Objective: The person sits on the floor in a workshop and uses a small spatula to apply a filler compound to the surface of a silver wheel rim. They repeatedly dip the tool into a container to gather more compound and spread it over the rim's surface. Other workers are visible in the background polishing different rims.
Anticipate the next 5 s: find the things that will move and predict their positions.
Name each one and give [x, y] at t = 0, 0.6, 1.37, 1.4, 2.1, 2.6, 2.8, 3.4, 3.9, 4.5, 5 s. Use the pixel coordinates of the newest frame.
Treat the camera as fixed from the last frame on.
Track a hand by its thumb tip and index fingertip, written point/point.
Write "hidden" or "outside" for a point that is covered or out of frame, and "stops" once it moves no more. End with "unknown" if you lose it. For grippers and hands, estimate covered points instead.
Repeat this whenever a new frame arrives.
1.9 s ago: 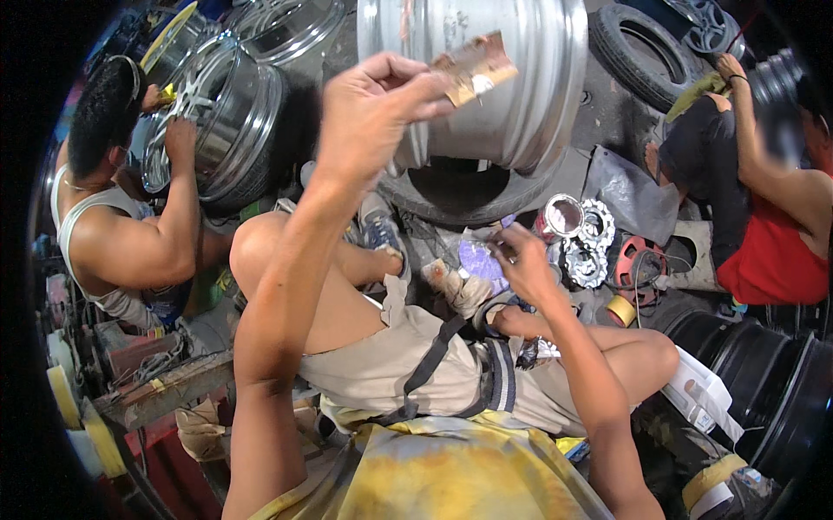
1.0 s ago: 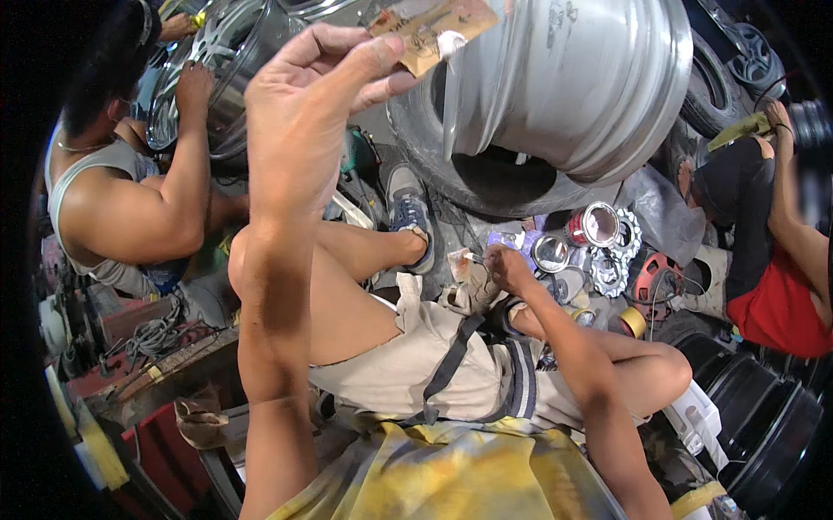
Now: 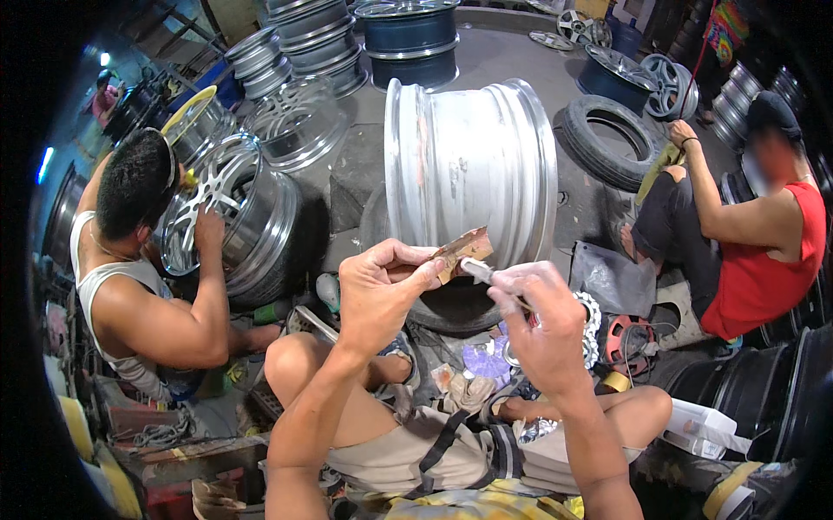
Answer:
cardboard piece with filler: [462, 253] [472, 258] [479, 253] [482, 253] [480, 244] [492, 246] [494, 256] [493, 253] [490, 250] [494, 252] [506, 269]
small metal spatula: [484, 274] [493, 278] [510, 279] [513, 277] [501, 289] [516, 290] [533, 276] [521, 282] [510, 297] [521, 293] [521, 293]
left hand: [436, 261]/[433, 256] [446, 266]/[442, 261] [453, 263]/[451, 259] [454, 264]/[452, 259] [452, 259]/[446, 260] [461, 261]/[452, 261] [461, 268]/[459, 264] [461, 265]/[454, 265] [460, 263]/[448, 264] [464, 267]/[457, 264] [477, 279]/[475, 276]
right hand: [500, 295]/[503, 286] [513, 301]/[517, 291] [527, 302]/[532, 291] [531, 300]/[537, 288] [516, 312]/[522, 300] [531, 303]/[526, 297] [550, 293]/[549, 283] [534, 301]/[541, 293] [526, 317]/[533, 305] [535, 311]/[531, 305] [531, 307]/[528, 299]

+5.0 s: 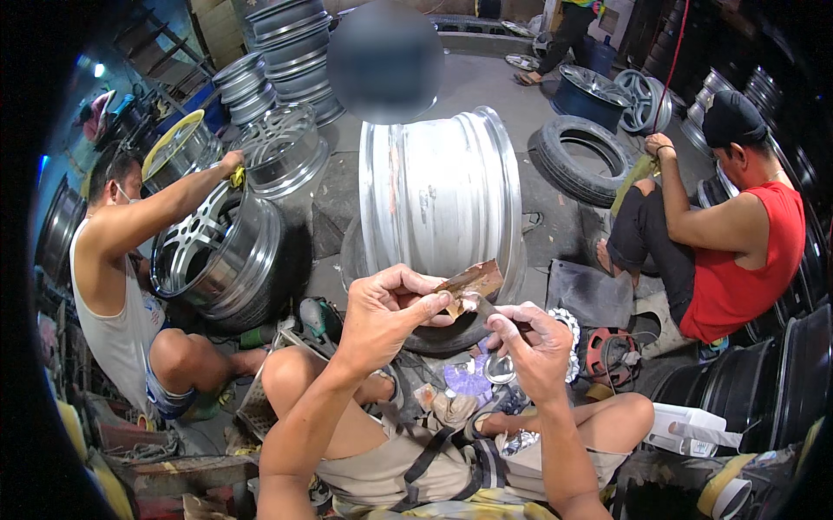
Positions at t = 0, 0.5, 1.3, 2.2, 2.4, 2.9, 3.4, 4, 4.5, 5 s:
small metal spatula: [487, 308] [488, 295] [478, 306] [487, 317] [492, 293] [485, 314] [483, 308] [486, 312] [485, 308] [510, 298]
right hand: [496, 321]/[493, 313] [496, 317]/[508, 307] [498, 325]/[501, 317] [500, 330]/[500, 318] [500, 317]/[508, 305] [501, 336]/[504, 328] [505, 329]/[508, 321] [507, 332]/[510, 324] [503, 327]/[505, 318] [519, 314]/[518, 306]

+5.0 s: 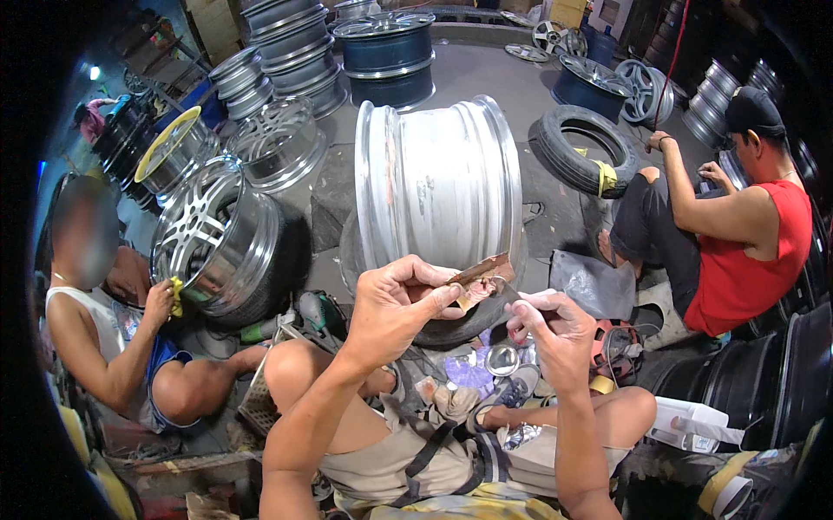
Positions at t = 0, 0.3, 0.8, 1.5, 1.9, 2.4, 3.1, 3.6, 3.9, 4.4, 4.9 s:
cardboard piece with filler: [482, 278] [481, 279] [476, 265] [474, 275] [477, 276] [477, 265] [485, 322] [486, 318] [494, 306] [482, 309] [474, 310]
small metal spatula: [512, 291] [490, 305] [484, 287] [482, 295] [493, 296] [494, 287] [550, 336] [586, 329] [585, 329] [565, 331] [554, 335]
left hand: [453, 287]/[451, 284] [454, 288]/[452, 285] [445, 277]/[443, 279] [448, 283]/[448, 276] [452, 283]/[452, 279] [447, 276]/[443, 279] [461, 322]/[457, 324] [477, 327]/[475, 327] [485, 312]/[482, 315] [466, 306]/[464, 313] [456, 310]/[455, 315]
right hand: [521, 308]/[520, 300] [505, 317]/[499, 310] [493, 310]/[499, 300] [503, 317]/[508, 308] [505, 310]/[502, 303] [506, 309]/[515, 299] [556, 347]/[557, 341] [591, 339]/[592, 332] [589, 338]/[589, 332] [577, 340]/[577, 334] [568, 344]/[568, 337]

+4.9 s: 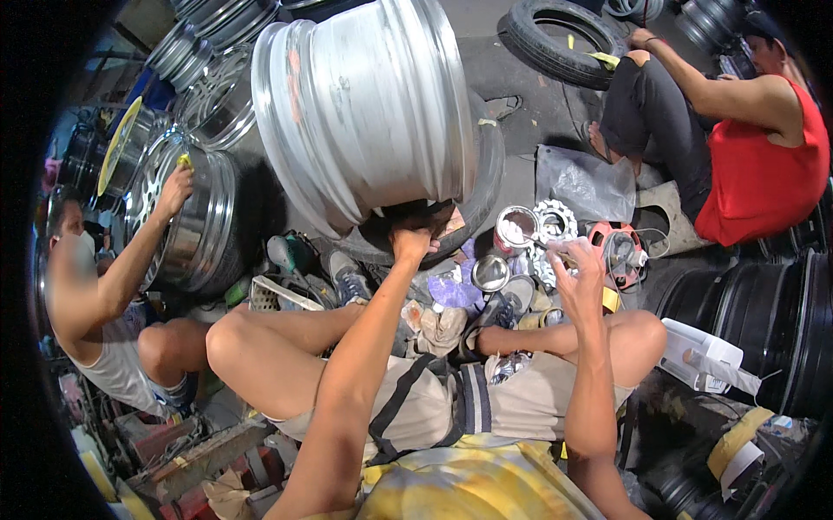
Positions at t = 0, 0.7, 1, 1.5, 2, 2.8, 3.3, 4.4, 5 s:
small metal spatula: [540, 244] [500, 297] [474, 316] [467, 317] [462, 318] [466, 316] [468, 307] [474, 313] [462, 323]
crumpled beige rag: [440, 328] [440, 328] [447, 321] [451, 314] [460, 311] [467, 308] [451, 310] [445, 304] [445, 316]
left hand: [430, 223]/[430, 229] [419, 285]/[411, 293] [433, 319]/[417, 323] [445, 301]/[448, 304] [460, 305]/[458, 311] [461, 296]/[456, 305] [434, 286]/[440, 290] [405, 277]/[406, 287] [455, 302]/[454, 301]
right hand: [559, 256]/[558, 246] [512, 301]/[511, 293] [485, 319]/[485, 309] [467, 319]/[473, 317] [464, 313]/[462, 322] [466, 323]/[468, 332] [468, 317]/[473, 317] [473, 315]/[477, 313] [462, 324]/[470, 324]

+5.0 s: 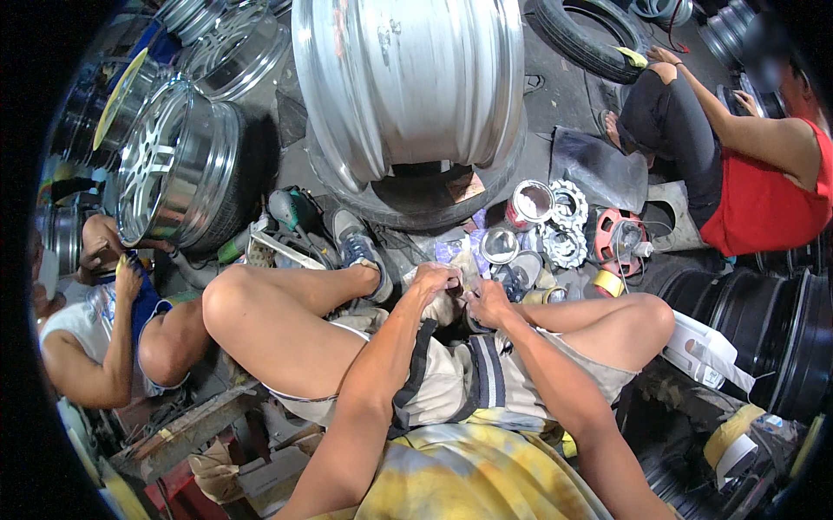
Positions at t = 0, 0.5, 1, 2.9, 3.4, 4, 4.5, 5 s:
cardboard piece with filler: [465, 186] [465, 186] [465, 195] [217, 40] [222, 41] [221, 43] [219, 48] [226, 40]
left hand: [459, 272]/[458, 272] [445, 194]/[433, 185] [458, 200]/[444, 200] [211, 76]/[217, 78] [215, 73]/[221, 74] stops
right hand: [466, 295]/[473, 296] [468, 314]/[470, 307] [469, 307]/[470, 303] [387, 10]/[366, 13] outside/[347, 1] [372, 16]/[354, 17] [365, 19]/[345, 22] [368, 18]/[346, 14]

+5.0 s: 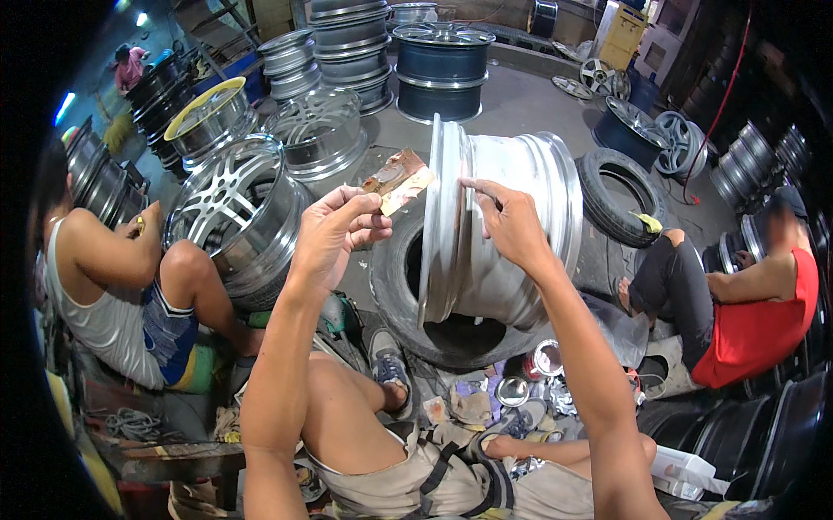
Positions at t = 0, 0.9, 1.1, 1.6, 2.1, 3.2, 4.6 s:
cardboard piece with filler: [400, 179] [422, 192] [432, 198] [405, 182] [408, 185] [428, 190] [418, 180]
left hand: [374, 196]/[369, 197] [399, 207]/[395, 209] [410, 212]/[406, 214] [384, 196]/[378, 198] [389, 199]/[384, 202] [410, 204]/[404, 207] [396, 198]/[390, 201]
right hand: [485, 196]/[467, 184] [492, 236]/[476, 214] [482, 238]/[465, 211] [483, 219]/[469, 202] [480, 217]/[468, 194] [492, 237]/[476, 216] [510, 239]/[493, 218]

